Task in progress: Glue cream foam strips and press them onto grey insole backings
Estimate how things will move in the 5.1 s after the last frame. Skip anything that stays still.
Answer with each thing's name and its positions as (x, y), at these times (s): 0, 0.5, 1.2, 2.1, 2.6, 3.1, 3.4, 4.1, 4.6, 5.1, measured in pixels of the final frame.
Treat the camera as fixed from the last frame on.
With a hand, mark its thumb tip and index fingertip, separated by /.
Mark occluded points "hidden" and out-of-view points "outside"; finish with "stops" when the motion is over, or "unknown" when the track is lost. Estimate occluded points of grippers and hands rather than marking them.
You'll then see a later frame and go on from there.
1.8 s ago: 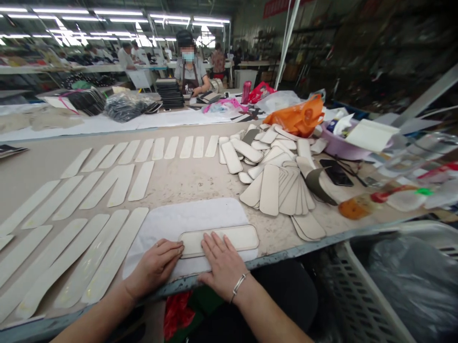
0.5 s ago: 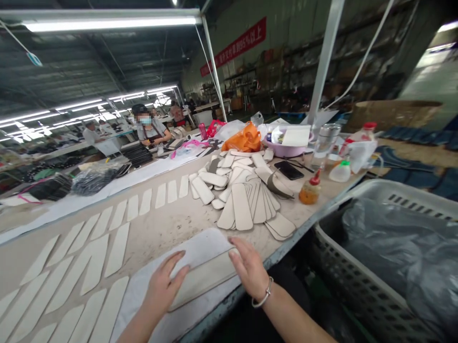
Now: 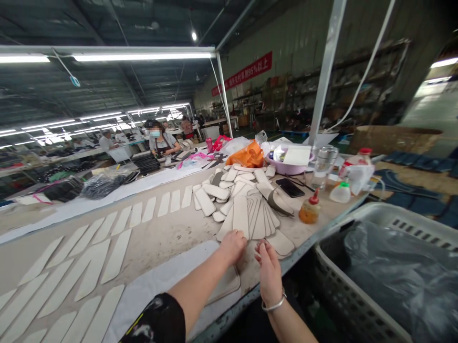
grey insole backing: (240, 215) (212, 277) (204, 292) (201, 296) stops
cream foam strip: (117, 255) (117, 255) (117, 255) (130, 251) (186, 274) (193, 288) (196, 291) (195, 292) (194, 293) (192, 291)
left hand: (244, 243)/(244, 246) (169, 292)/(180, 287) (125, 282)/(128, 282) (119, 264)/(121, 266) (146, 285)/(150, 276) (153, 289)/(150, 297) (160, 293)/(153, 306) (159, 296)/(156, 306) (156, 301)/(162, 292) (159, 299)/(162, 291)
right hand: (263, 245)/(260, 242) (252, 249)/(258, 244) (228, 279)/(232, 265) (227, 265)/(230, 257) (228, 265)/(227, 265) (232, 273)/(236, 283) (234, 279)/(237, 288) stops

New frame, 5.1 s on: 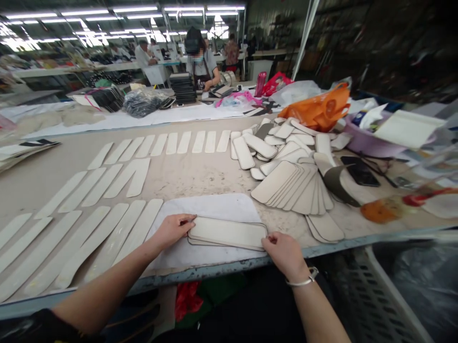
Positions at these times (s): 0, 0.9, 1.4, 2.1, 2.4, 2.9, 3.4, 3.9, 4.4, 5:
cream foam strip: (228, 232) (225, 238) (227, 238) (229, 236) (237, 224) stops
left hand: (194, 225)/(196, 218) (188, 232)/(189, 228) (187, 232)/(187, 228) (197, 249)/(206, 235) (197, 249)/(206, 234) (195, 250)/(202, 230) (221, 249)/(229, 225) (244, 218)/(245, 204) (267, 199)/(264, 202) (257, 200)/(256, 203)
right hand: (266, 239)/(267, 246) (264, 239)/(266, 246) (263, 240)/(266, 247) (267, 239)/(272, 242) (205, 268)/(211, 232) (245, 256)/(257, 228) (248, 250)/(260, 224) (280, 240)/(280, 226) (278, 244)/(273, 231) (269, 238)/(265, 231)

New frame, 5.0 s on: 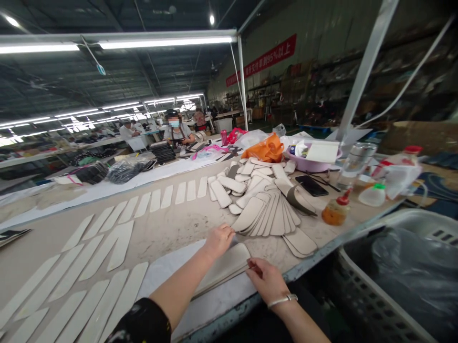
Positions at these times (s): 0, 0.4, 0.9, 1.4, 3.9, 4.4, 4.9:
grey insole backing: (247, 215) (240, 212) (231, 278) (237, 267) hidden (203, 272) (203, 272)
cream foam strip: (120, 245) (120, 245) (120, 245) (120, 245) (113, 242) (150, 229) (178, 225)
cream foam strip: (99, 254) (99, 254) (99, 254) (99, 254) (88, 251) (119, 241) (161, 227)
left hand: (234, 234)/(235, 237) (224, 218)/(226, 219) (188, 299)/(195, 300) (188, 287)/(186, 281) (113, 265)/(113, 268) (156, 245)/(158, 244) (166, 249)/(170, 249)
right hand: (250, 269)/(247, 263) (252, 261)/(250, 255) (253, 254)/(262, 244) (253, 263)/(256, 248) unknown

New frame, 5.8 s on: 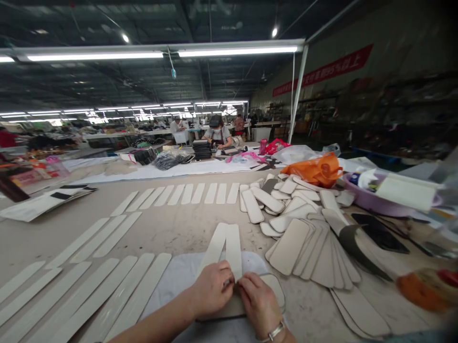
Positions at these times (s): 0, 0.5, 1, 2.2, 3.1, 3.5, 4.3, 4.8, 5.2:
cream foam strip: (233, 251) (235, 251) (238, 247) (258, 259) (251, 277) (262, 281) (238, 301) (237, 297) (239, 297)
cream foam strip: (214, 249) (212, 253) (210, 254) (193, 229) stops
left hand: (228, 284)/(234, 287) (210, 227)/(208, 231) (215, 228)/(214, 230) (184, 222)/(177, 227) (206, 288)/(206, 285) (224, 289)/(225, 285) (202, 300)/(196, 311) (200, 298)/(198, 306) (198, 301)/(197, 307)
right hand: (243, 285)/(237, 288) (252, 275)/(251, 279) (259, 269)/(259, 273) (288, 268)/(289, 264) (307, 296)/(308, 287) (311, 297)/(310, 286) (286, 292)/(286, 285) (281, 292)/(284, 292) (279, 292)/(282, 292)

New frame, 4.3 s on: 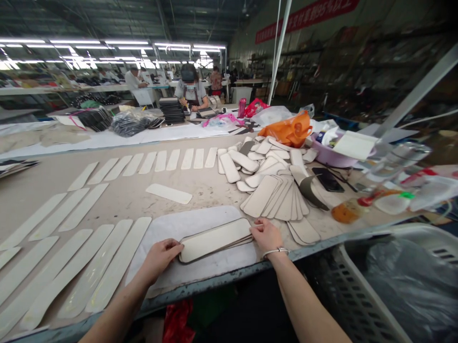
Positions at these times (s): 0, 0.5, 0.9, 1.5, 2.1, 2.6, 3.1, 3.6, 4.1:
cream foam strip: (215, 240) (209, 237) (206, 236) (206, 233) (204, 235) (203, 237) (204, 235) stops
left hand: (184, 245)/(180, 253) (182, 244)/(181, 250) (181, 246)/(180, 251) (182, 243)/(179, 247) (180, 244)/(178, 243) stops

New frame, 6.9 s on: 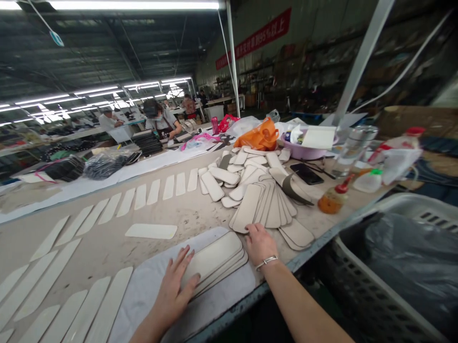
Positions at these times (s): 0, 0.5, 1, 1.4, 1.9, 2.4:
grey insole backing: (246, 208) (243, 213) (230, 240) (210, 258) (205, 264) (205, 264)
left hand: (194, 274)/(195, 254) (212, 254)/(218, 259) (205, 251)/(211, 255) (174, 269)/(179, 276) (159, 249)/(159, 252) (171, 237)/(173, 238)
right hand: (250, 236)/(246, 230) (246, 235)/(242, 235) (250, 239)/(251, 226) (244, 243)/(248, 231) (240, 246)/(240, 238) (241, 243)/(243, 234)

